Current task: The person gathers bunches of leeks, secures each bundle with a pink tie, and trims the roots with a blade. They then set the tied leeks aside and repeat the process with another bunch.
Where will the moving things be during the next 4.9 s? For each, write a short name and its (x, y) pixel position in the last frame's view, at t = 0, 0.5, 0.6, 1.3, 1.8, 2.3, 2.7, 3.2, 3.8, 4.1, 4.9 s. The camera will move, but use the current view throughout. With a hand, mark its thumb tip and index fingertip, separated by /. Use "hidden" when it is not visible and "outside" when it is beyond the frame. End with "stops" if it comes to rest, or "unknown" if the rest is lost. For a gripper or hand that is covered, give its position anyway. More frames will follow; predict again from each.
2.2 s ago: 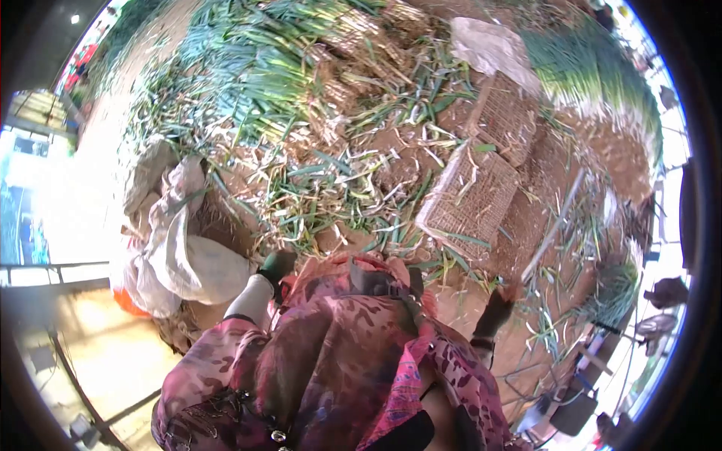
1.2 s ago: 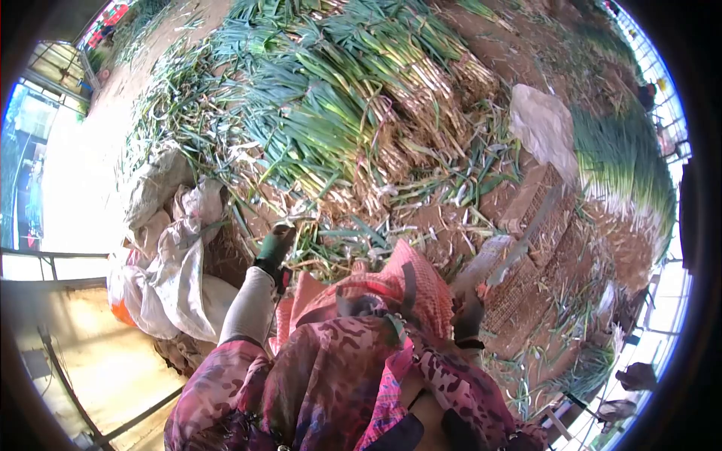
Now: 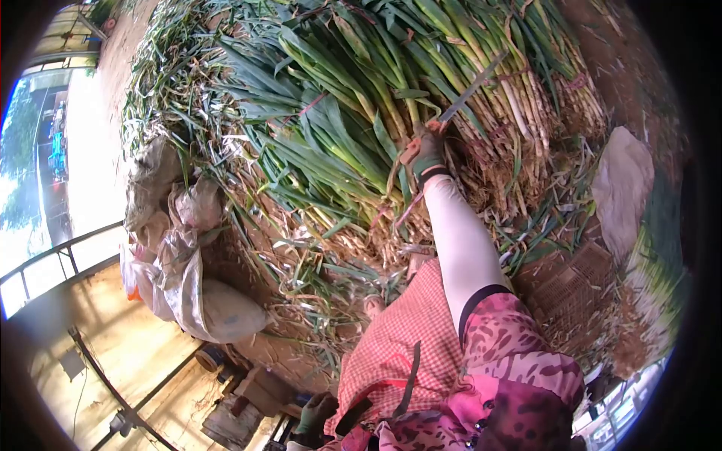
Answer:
long knife with orange handle: (465, 96) (473, 130) (478, 180) (464, 408) outside outside outside (471, 399) (423, 408) (423, 396) (427, 410)
bundle of leeks: (361, 90) (370, 110) (376, 140) (438, 339) (474, 403) (472, 428) (480, 443) (467, 392) (465, 389) (462, 394) (460, 392)
pink tie: hidden hidden hidden hidden hidden outside (441, 429) (460, 386) hidden hidden (443, 382)
left hand: (328, 399)/(333, 396) (319, 359)/(318, 352) (316, 334)/(318, 329) (422, 346)/(427, 346) (465, 413)/(465, 410) (475, 438)/(473, 436) outside/(485, 446) (475, 388)/(479, 383) (456, 383)/(456, 380) (449, 390)/(451, 386) (449, 382)/(452, 376)
right hand: (416, 122)/(421, 127) (418, 183)/(415, 186) (404, 244)/(407, 238) (393, 435)/(386, 434) outside outside outside (461, 392)/(459, 388) (403, 429)/(400, 425) (403, 415)/(400, 411) (409, 425)/(407, 422)

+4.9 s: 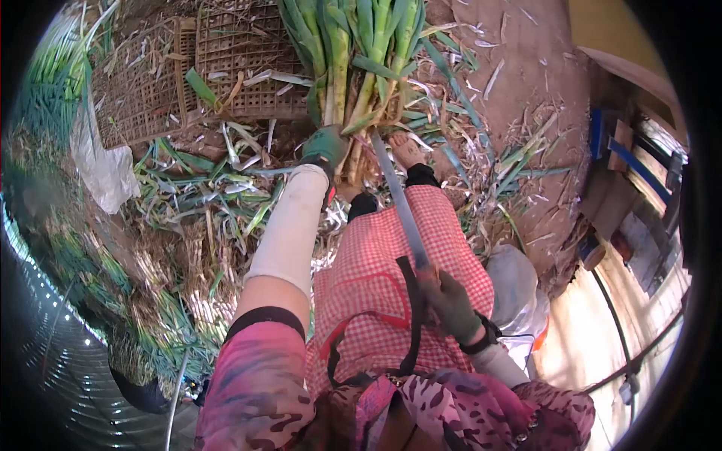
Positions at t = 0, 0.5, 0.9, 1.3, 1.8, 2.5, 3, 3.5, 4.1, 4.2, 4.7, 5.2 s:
long knife with orange handle: (400, 203) (420, 200) (384, 203) (377, 185) (428, 206) outside outside outside outside (401, 6) (360, 36) (307, 111)
pink tie: (361, 138) (361, 144) (356, 140) (351, 144) (318, 158) hidden hidden hidden hidden hidden hidden hidden
pink tie: hidden hidden hidden hidden hidden outside outside outside outside outside (136, 82) hidden
left hand: (346, 138)/(340, 131) (347, 137)/(341, 127) (338, 130)/(336, 122) (344, 136)/(339, 129) (293, 154)/(292, 150) (260, 227)/(255, 229) (360, 110)/(338, 105) outside outside outside (106, 132)/(103, 119) (268, 346)/(265, 340)
right hand: (431, 268)/(424, 271) (419, 289)/(414, 273) (405, 280)/(397, 283) (390, 227)/(384, 236) (434, 301)/(428, 311) (440, 16)/(425, 28) outside (379, 23)/(384, 20) (380, 32)/(382, 39) (401, 47)/(393, 50) (378, 102)/(379, 96) (358, 179)/(361, 179)

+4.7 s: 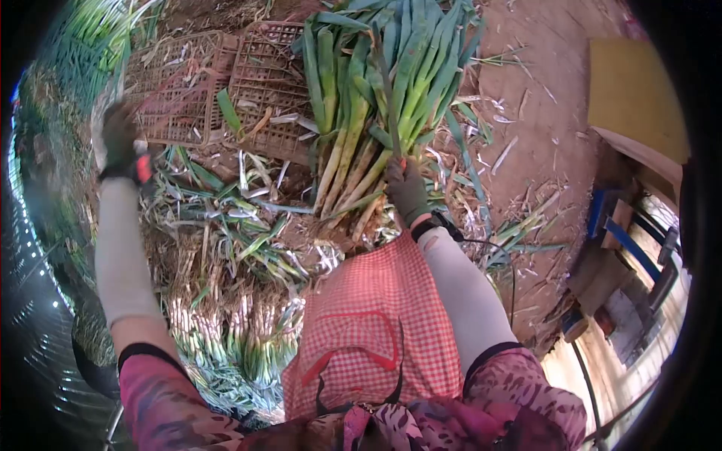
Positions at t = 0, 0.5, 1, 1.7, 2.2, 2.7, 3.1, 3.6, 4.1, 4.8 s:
long knife with orange handle: (389, 101) (326, 168) (236, 263) (222, 334) (226, 335) (235, 330) (242, 322) (192, 292) (219, 179) (304, 130)
bundle of leeks: hidden hidden (253, 359) (258, 357) (262, 352) (265, 349) (282, 347) (230, 335) (204, 152) (292, 98)
pink tie: hidden hidden hidden (244, 384) (247, 381) (257, 379) (260, 369) (163, 361) (97, 106) hidden
left hand: (129, 128)/(130, 114) (239, 371)/(238, 364) (302, 389)/(298, 387) (264, 381)/(263, 381) (264, 377)/(262, 377) (277, 376)/(274, 374) (274, 372)/(275, 371) (195, 369)/(198, 368) (92, 148)/(101, 143) (263, 131)/(267, 121)
right hand: (392, 170)/(394, 164) (360, 241)/(363, 241) (282, 297)/(282, 296) (243, 340)/(243, 338) (246, 340)/(245, 339) (253, 336)/(254, 336) (269, 348)/(273, 347) (233, 351)/(237, 354) (225, 297)/(225, 297) (268, 186)/(271, 183)

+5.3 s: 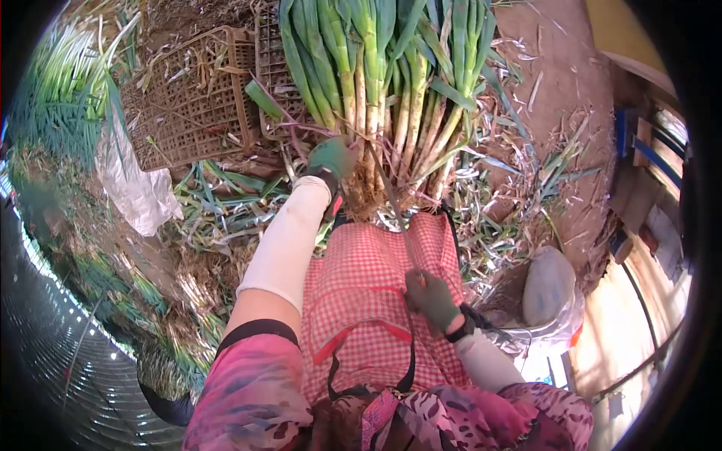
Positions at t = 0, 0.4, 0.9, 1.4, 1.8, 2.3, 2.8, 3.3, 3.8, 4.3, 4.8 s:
long knife with orange handle: (391, 203) (387, 201) (460, 140) (394, 20) (361, 17) outside (371, 101) (325, 181) (356, 204) (323, 292) (318, 296)
pink tie: (302, 126) (312, 134) (288, 228) (158, 237) (198, 72) hidden hidden hidden hidden hidden hidden
pink tie: hidden hidden outside outside outside outside (171, 33) (228, 244) hidden hidden hidden
left hand: (356, 149)/(348, 145) (353, 158)/(347, 153) (277, 253)/(281, 252) (144, 177)/(138, 175) outside outside (199, 46)/(199, 35) (249, 315)/(259, 317) (380, 338)/(388, 337) (356, 336)/(361, 332) (354, 349)/(354, 350)
right hand: (411, 280)/(409, 283) (397, 260)/(393, 264) (468, 254)/(461, 251) (427, 115)/(413, 104) (380, 87)/(379, 75) (345, 23)/(343, 31) (397, 197)/(393, 189) (378, 230)/(380, 231) (393, 233)/(398, 236) (355, 299)/(357, 297) (339, 300)/(337, 298)

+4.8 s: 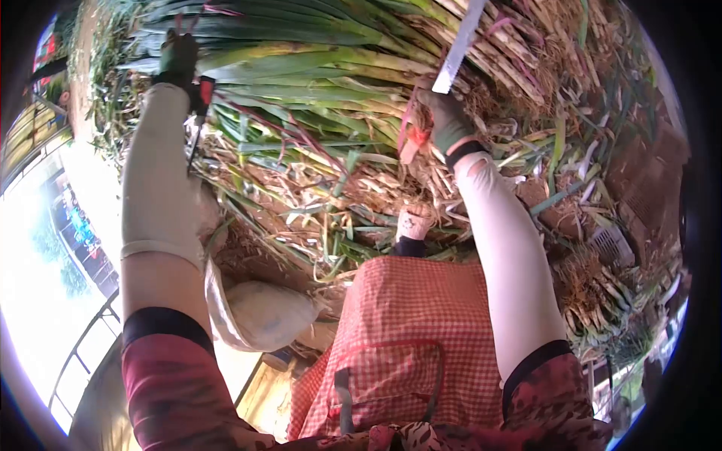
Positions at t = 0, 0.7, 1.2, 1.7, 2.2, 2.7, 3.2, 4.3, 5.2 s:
long knife with orange handle: (460, 45) (461, 116) (562, 334) (565, 398) (567, 407) (553, 417) (559, 360) (525, 383) (531, 395)
bundle of leeks: (299, 62) (347, 121) (460, 260) (475, 314) (527, 358) (610, 352) (578, 315) (573, 290) (578, 283)
pink tie: (406, 118) hidden hidden (513, 416) (540, 425) (570, 397) (593, 372) (583, 351) (659, 313)
pink tie: (192, 20) (228, 34) (439, 189) (484, 216) (608, 357) hidden (589, 395) hidden hidden
left hand: (194, 47)/(191, 45) (216, 64)/(219, 61) (411, 207)/(416, 204) (456, 213)/(448, 206) (583, 338)/(572, 337) unknown
right hand: (422, 90)/(422, 81) (454, 254)/(452, 257) (499, 414)/(498, 415) outside (524, 447)/(518, 448) (534, 438)/(528, 440) (573, 354)/(574, 351) (499, 418)/(494, 414) (496, 433)/(493, 428)

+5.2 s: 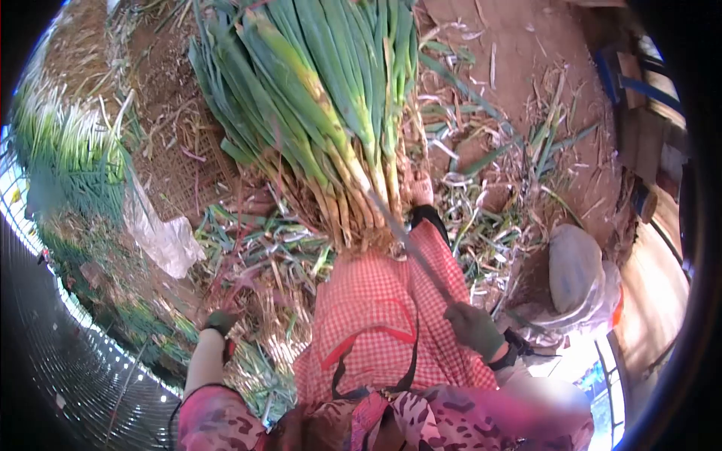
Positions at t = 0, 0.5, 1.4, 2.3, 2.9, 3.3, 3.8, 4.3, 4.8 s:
long knife with orange handle: (408, 246) (332, 71) (363, 117) (322, 223) (347, 326) (345, 318) (340, 304) (339, 324) (299, 365)
bundle of leeks: hidden hidden hidden (385, 328) (385, 328) (385, 328) (377, 329) (371, 338) (350, 352)
pink tie: hidden outside (202, 73) (398, 381) (424, 382) (421, 384) (448, 342) (440, 356) hidden
left hand: (234, 312)/(231, 306) (250, 5)/outside (222, 77)/(224, 72) (407, 382)/(411, 380) (418, 383)/(425, 378) (421, 386)/(426, 381) (453, 356)/(458, 349) (439, 357)/(441, 351) (384, 323)/(383, 317)
right hand: (451, 312)/(451, 311) (370, 151)/(366, 149) (374, 200)/(373, 200) (358, 241)/(369, 241) (367, 329)/(369, 329) (358, 316)/(361, 314) (366, 304)/(368, 300) (361, 328)/(366, 323) (324, 380)/(332, 380)

